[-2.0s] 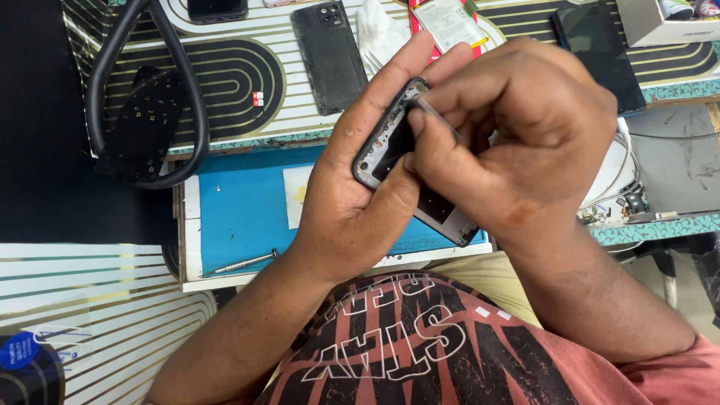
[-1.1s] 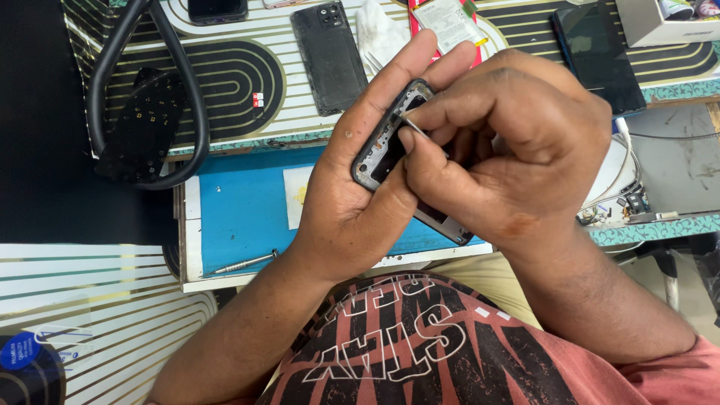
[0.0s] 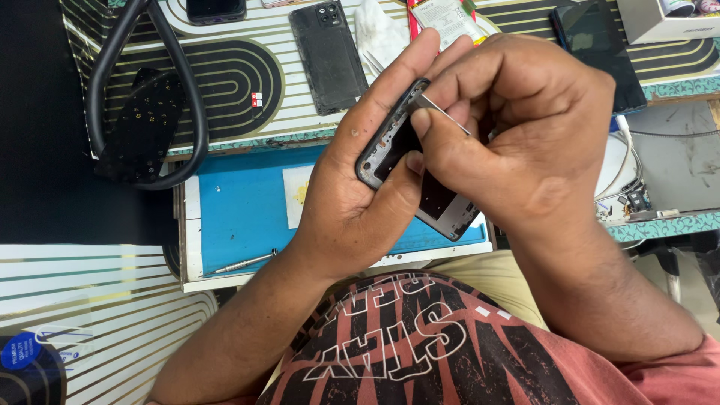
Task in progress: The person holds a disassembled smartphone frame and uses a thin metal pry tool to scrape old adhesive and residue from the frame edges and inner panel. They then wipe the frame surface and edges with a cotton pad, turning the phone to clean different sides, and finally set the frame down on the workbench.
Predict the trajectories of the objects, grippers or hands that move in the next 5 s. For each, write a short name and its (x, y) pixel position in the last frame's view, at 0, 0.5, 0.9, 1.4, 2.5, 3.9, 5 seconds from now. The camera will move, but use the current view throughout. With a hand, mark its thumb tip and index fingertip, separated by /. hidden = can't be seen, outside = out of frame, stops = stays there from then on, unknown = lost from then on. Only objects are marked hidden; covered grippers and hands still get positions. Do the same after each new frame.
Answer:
thin metal pry blade: (441, 113) (438, 114) (423, 119) (428, 116) (427, 119) (403, 133) (414, 123)
left hand: (433, 144)/(421, 42) (428, 148)/(417, 41) (424, 142)/(415, 36) (431, 137)/(420, 29) (438, 143)/(421, 30) (437, 147)/(408, 27) (430, 148)/(409, 33)
right hand: (426, 115)/(441, 111) (427, 119)/(441, 112) (412, 121)/(430, 114) (413, 116)/(430, 111) (413, 113)/(431, 114) (387, 134)/(407, 127) (395, 121)/(415, 117)

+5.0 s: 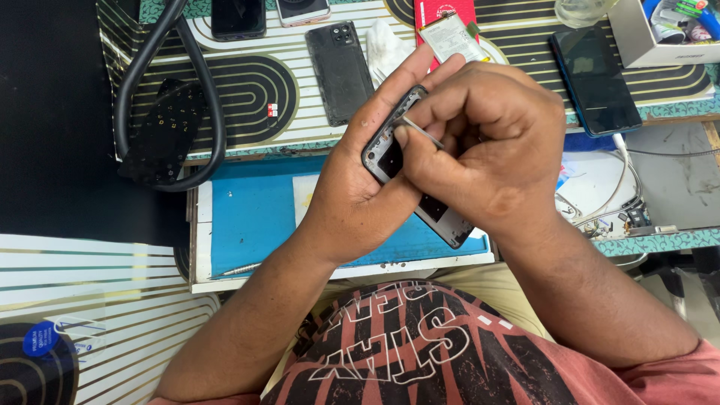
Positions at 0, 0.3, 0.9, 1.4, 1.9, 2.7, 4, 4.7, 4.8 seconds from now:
disassembled smartphone frame: (423, 168) (424, 164) (429, 169) (430, 168) (430, 168) (428, 230) (430, 239) stops
thin metal pry blade: (422, 133) (411, 149) (421, 139) (412, 150) (431, 128) (435, 130) (441, 137) (430, 134) (431, 131)
left hand: (437, 157)/(419, 51) (446, 162)/(426, 49) (445, 165)/(431, 59) (454, 169)/(434, 55) (450, 159)/(435, 59) (418, 188)/(448, 94) (424, 196)/(452, 91) stops
right hand: (405, 130)/(424, 127) (405, 144)/(420, 138) (405, 142)/(427, 136) (400, 153)/(415, 144) (420, 129)/(436, 127) (430, 133)/(446, 123) (433, 142)/(447, 132) (427, 138)/(437, 130) (427, 142)/(437, 130)

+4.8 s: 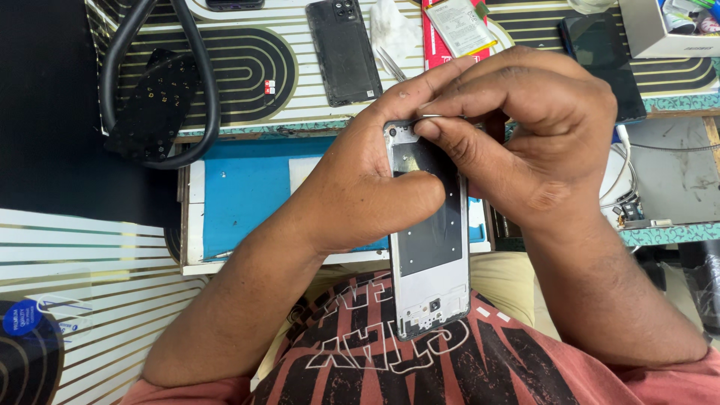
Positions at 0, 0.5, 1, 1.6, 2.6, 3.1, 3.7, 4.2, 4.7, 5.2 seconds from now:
disassembled smartphone frame: (428, 227) (428, 227) (418, 224) (410, 225) (435, 161) (459, 198) (429, 174) (398, 148) (393, 185) (403, 215)
thin metal pry blade: (436, 115) (504, 88) (518, 96) (499, 136) (509, 147) (496, 131) (481, 112) (469, 96) (476, 100) (448, 111)
left hand: (423, 188)/(459, 74) (428, 194)/(474, 49) (414, 182)/(452, 55) (404, 184)/(440, 57) (367, 151)/(391, 80) (425, 136)/(469, 159) (349, 91)/(391, 93) (364, 120)/(420, 138) (352, 135)/(418, 114) (380, 160)/(420, 95)
right hand: (431, 126)/(443, 114) (502, 95)/(515, 95) (518, 109)/(521, 85) (500, 139)/(495, 137) (516, 150)/(519, 162) (479, 139)/(491, 146) unknown

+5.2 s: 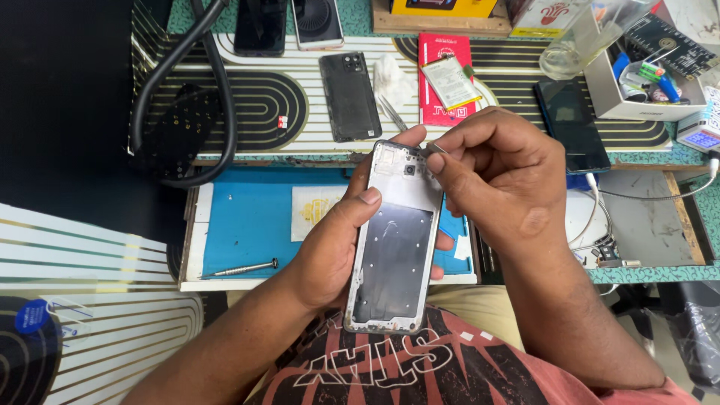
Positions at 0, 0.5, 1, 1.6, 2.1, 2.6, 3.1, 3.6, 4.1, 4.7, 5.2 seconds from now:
disassembled smartphone frame: (396, 237) (410, 244) (415, 242) (421, 243) (419, 242) (418, 240) (422, 236) (423, 240) stops
thin metal pry blade: (438, 149) (439, 148) (443, 142) (446, 146) (450, 151) (445, 144) (450, 139) (458, 141) (455, 150) (457, 144) (462, 154)
left hand: (378, 186)/(414, 134) (395, 194)/(418, 132) (405, 200)/(421, 136) (408, 202)/(423, 137) (407, 202)/(413, 140) (405, 204)/(418, 139) (411, 202)/(419, 141) (412, 205)/(420, 136) (415, 211)/(417, 141) (428, 218)/(430, 137) (419, 216)/(424, 140)
right hand: (436, 162)/(447, 155) (429, 150)/(437, 144) (431, 146)/(441, 141) (431, 145)/(441, 138) (433, 152)/(449, 147) (433, 151)/(445, 147) (433, 144)/(443, 138) (435, 145)/(450, 137) (437, 151)/(453, 145) (438, 149)/(451, 144) (444, 157)/(457, 146)

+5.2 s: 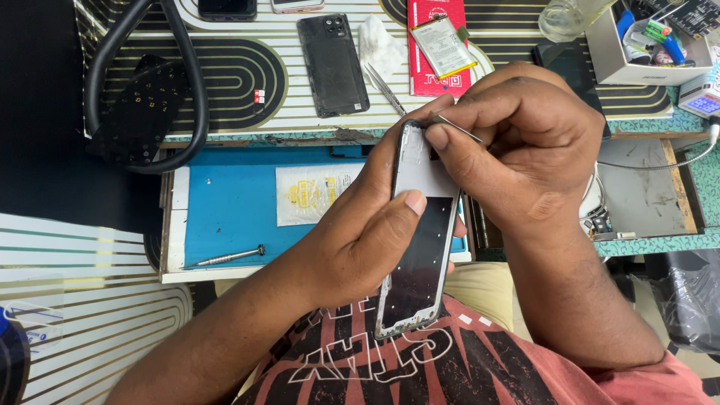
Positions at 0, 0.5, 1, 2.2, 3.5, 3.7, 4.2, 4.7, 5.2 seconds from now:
thin metal pry blade: (459, 128) (464, 115) (469, 122) (478, 124) (449, 128) (451, 130) (449, 131) (456, 141) (443, 133)
left hand: (413, 199)/(417, 114) (423, 200)/(423, 114) (419, 205)/(429, 122) (415, 200)/(436, 113) (425, 195)/(424, 94) (426, 193)/(426, 98) (419, 204)/(421, 108) (419, 197)/(429, 108) (414, 206)/(416, 118)
right hand: (439, 132)/(454, 120) (443, 123)/(455, 111) (446, 131)/(459, 120) (455, 128)/(471, 121) (439, 137)/(454, 124) (441, 137)/(457, 125) (436, 134)/(454, 125) (440, 143)/(457, 132) (427, 138)/(440, 122)

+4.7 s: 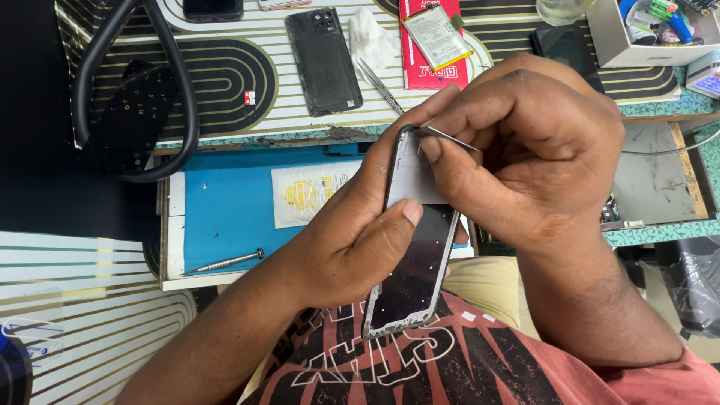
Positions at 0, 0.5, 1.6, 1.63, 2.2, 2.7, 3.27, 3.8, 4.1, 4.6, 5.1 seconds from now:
disassembled smartphone frame: (415, 231) (413, 232) (408, 220) (407, 221) (394, 218) (389, 216) (398, 192) (402, 165) (434, 181) (412, 224) (400, 143)
thin metal pry blade: (450, 138) (436, 131) (575, 29) (587, 29) (527, 143) (535, 153) (490, 133) (467, 131) (477, 129) (427, 159) (367, 195)
left hand: (413, 199)/(421, 104) (409, 207)/(408, 115) (404, 184)/(420, 97) (402, 184)/(420, 98) (383, 174)/(410, 96) (382, 177)/(400, 99) (395, 187)/(400, 103) (392, 163)/(377, 102) (369, 148)/(410, 121) (385, 170)/(446, 193) (360, 119)/(411, 84)
right hand: (434, 141)/(451, 129) (420, 136)/(433, 120) (569, 56)/(563, 59) (580, 50)/(573, 63) (548, 110)/(536, 117) (534, 127)/(526, 148) (495, 135)/(501, 123) (464, 140)/(468, 129) (468, 140)/(476, 137) (424, 170)/(430, 154) (375, 206)/(375, 186)

